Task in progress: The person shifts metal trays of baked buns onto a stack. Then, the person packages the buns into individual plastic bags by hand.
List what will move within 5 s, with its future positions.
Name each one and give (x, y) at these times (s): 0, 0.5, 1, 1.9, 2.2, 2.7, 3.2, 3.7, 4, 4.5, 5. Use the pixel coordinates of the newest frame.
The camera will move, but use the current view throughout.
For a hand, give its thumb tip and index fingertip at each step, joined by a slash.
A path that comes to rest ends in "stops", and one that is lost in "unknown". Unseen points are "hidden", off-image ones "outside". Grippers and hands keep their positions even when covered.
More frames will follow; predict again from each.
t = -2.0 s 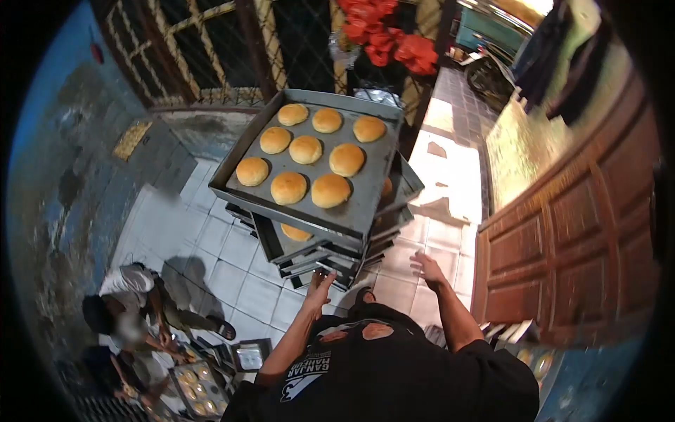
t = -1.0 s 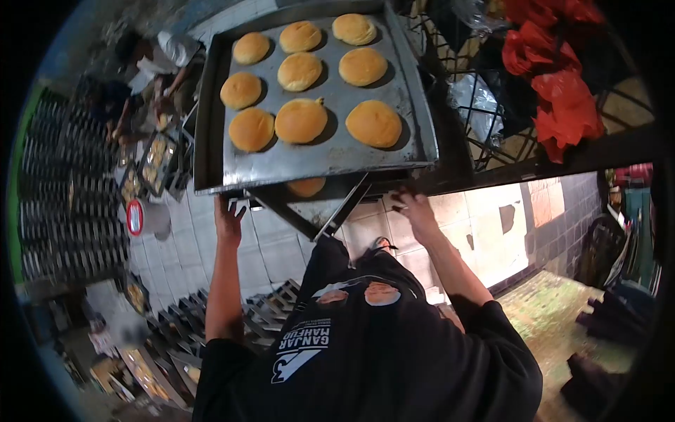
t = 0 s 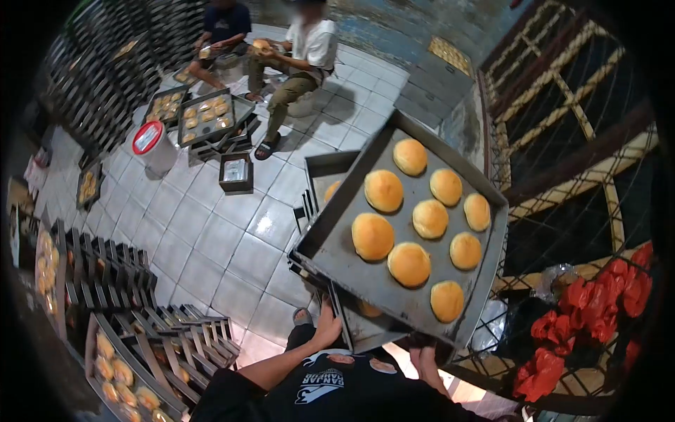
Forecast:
stack of metal trays with unwrapped buns: (388, 241) (412, 161) (422, 111) (426, 100) (384, 113) stops
left hand: (344, 312)/(336, 294) (384, 191)/(373, 190) (364, 154)/(361, 158) (321, 188)/(321, 194) (338, 194)/(333, 204) (318, 172)/(312, 178) (235, 249)/(240, 253) (133, 234)/(137, 237) (103, 219)/(108, 224) (93, 218)/(97, 222) (77, 211)/(82, 213)
right hand: (432, 330)/(425, 321) (458, 211)/(450, 215) (467, 126)/(462, 135) (464, 102)/(460, 109) (467, 99)/(465, 107) (369, 149)/(370, 151) (258, 141)/(259, 143) (160, 155)/(164, 157) (104, 175)/(107, 177) (85, 166)/(89, 166) (60, 193)/(61, 191)

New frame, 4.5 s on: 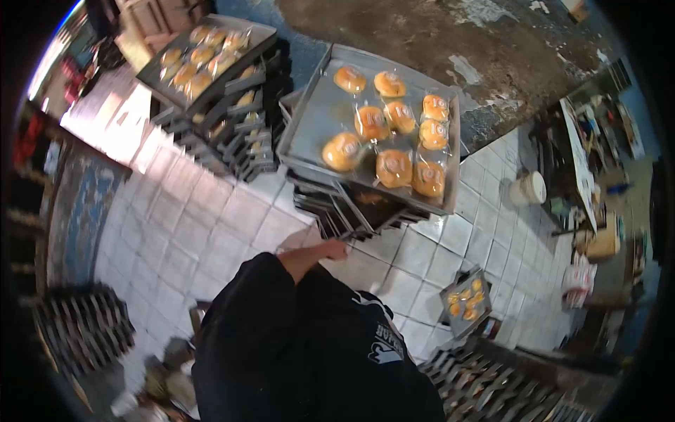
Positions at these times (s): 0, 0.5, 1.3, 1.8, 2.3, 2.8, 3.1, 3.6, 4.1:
stack of metal trays with bagged buns: (367, 153) (367, 153) (360, 154) (355, 152) (346, 159) (326, 177) (329, 178) (333, 172) (328, 180)
left hand: (344, 259)/(340, 256) (392, 266)/(384, 265) (451, 182)/(438, 185) (431, 171)/(425, 179) (409, 200)/(406, 200) (368, 259)/(362, 260) (389, 278)/(382, 278) (399, 211)/(385, 217) (395, 201)/(387, 211)
right hand: (394, 339)/(390, 339) (477, 284)/(477, 287) (514, 114)/(515, 106) (510, 65)/(514, 54) (510, 68)/(511, 57) (510, 67)/(512, 59) (504, 65)/(505, 58) (456, 54)/(453, 46) (444, 26)/(441, 17)

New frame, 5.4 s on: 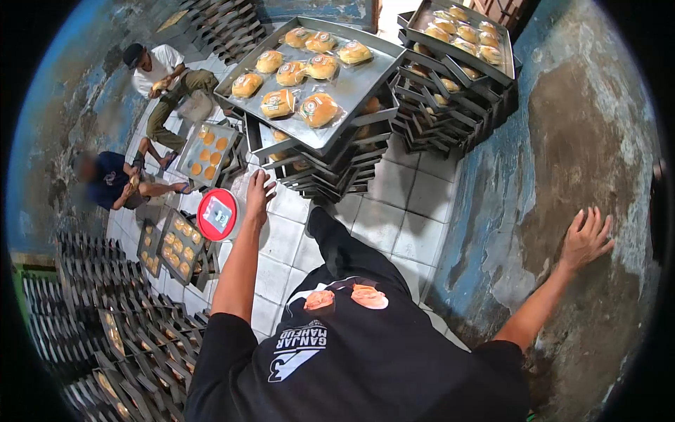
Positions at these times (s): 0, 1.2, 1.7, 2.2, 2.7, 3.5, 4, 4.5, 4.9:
stack of metal trays with bagged buns: (316, 116) (302, 93) (294, 72) (292, 49) (292, 41) (290, 52) (293, 21) (325, 18) (325, 18)
left hand: (262, 173)/(262, 171) (253, 152)/(250, 157) (263, 122)/(260, 129) (275, 91)/(275, 101) (276, 67)/(273, 79) (284, 68)/(274, 68) (286, 34)/(281, 44) (271, 53)/(270, 58) (268, 22)/(269, 26)
right hand: (583, 213)/(591, 210) (412, 158)/(415, 156) (417, 167)/(417, 167) (408, 159)/(407, 160) (362, 26)/(365, 34) (329, 30)/(327, 44) (336, 14)/(338, 24) (337, 51)/(339, 58) (337, 40)/(339, 46)

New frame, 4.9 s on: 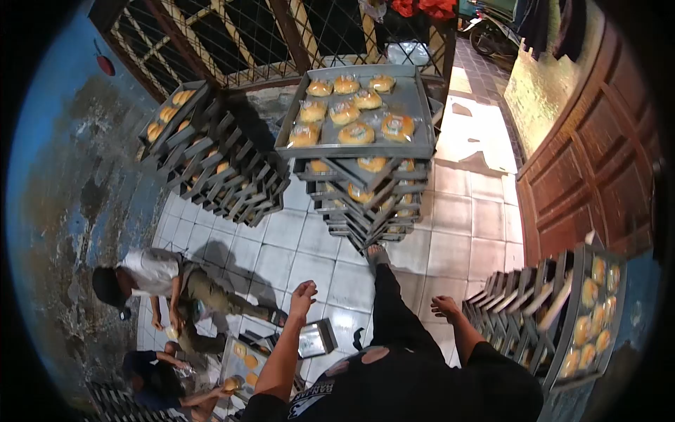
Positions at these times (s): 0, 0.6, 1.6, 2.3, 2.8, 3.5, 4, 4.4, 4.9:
left hand: (314, 286)/(315, 284) (322, 275)/(325, 277) (323, 273)/(322, 278) (365, 379)/(367, 379) outside outside outside outside outside
right hand: (431, 299)/(431, 301) (426, 223)/(427, 229) (424, 241)/(425, 244) (398, 270)/(401, 271) (337, 387)/(340, 382) outside outside outside outside

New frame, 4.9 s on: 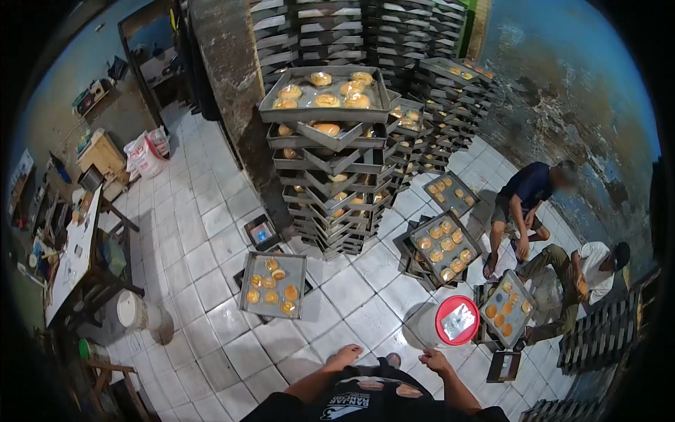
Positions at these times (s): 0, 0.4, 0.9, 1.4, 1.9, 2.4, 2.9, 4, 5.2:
bundle of printed plastic bags: (458, 321) (458, 321) (458, 321) (458, 321) (458, 319) (448, 328) hidden (467, 269) (377, 366)
left hand: (362, 349)/(360, 350) (326, 351)/(325, 352) (371, 354)/(368, 356) (413, 293)/(409, 295) (409, 351)/(403, 347) (414, 363)/(408, 358) unknown
right hand: (420, 358)/(425, 352) (429, 388)/(434, 385) (446, 335)/(447, 331) (457, 352)/(459, 347) (464, 317)/(461, 313) (463, 312)/(460, 309) unknown

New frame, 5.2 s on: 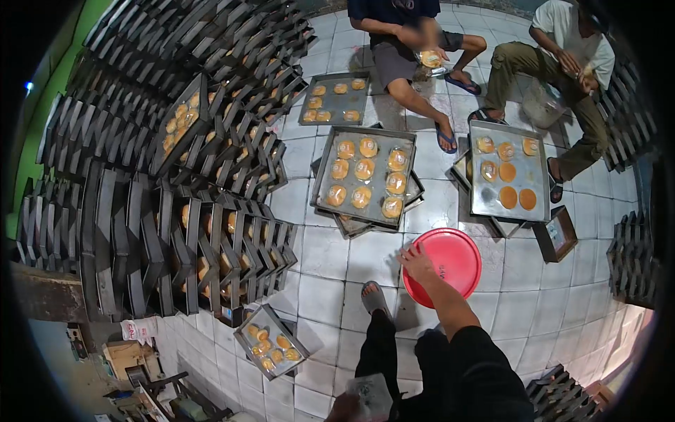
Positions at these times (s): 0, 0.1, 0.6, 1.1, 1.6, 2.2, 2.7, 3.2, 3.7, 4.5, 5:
bundle of printed plastic bags: (371, 397) (374, 394) (440, 322) (461, 287) (457, 285) (457, 285) hidden hidden hidden hidden hidden
bun in a clear printed bag: (351, 115) (351, 115) (351, 115) (351, 115) (351, 115) (351, 115) (351, 115) (351, 115) (346, 115) (312, 93) (312, 93)
bun in a clear printed bag: (341, 89) (341, 89) (341, 89) (341, 89) (341, 89) (341, 89) (341, 89) (341, 89) (341, 89) (339, 89) (290, 107)
left hand: (357, 397)/(356, 395) (360, 396)/(358, 394) (428, 319)/(431, 318) (370, 344)/(366, 337) (277, 298)/(279, 295) (245, 195)/(248, 196) (258, 115)/(261, 118) (295, 94)/(299, 97) (303, 98)/(306, 101) (292, 95)/(293, 98) (288, 95)/(288, 99)
right hand: (408, 267)/(398, 255) (414, 265)/(405, 253) (456, 303)/(449, 302) (467, 321)/(474, 307) (415, 345)/(427, 338) (393, 148)/(401, 146) (323, 86)/(329, 87) (332, 101)/(336, 100) (343, 115)/(351, 111) (333, 90)/(333, 80) (294, 99)/(296, 98)

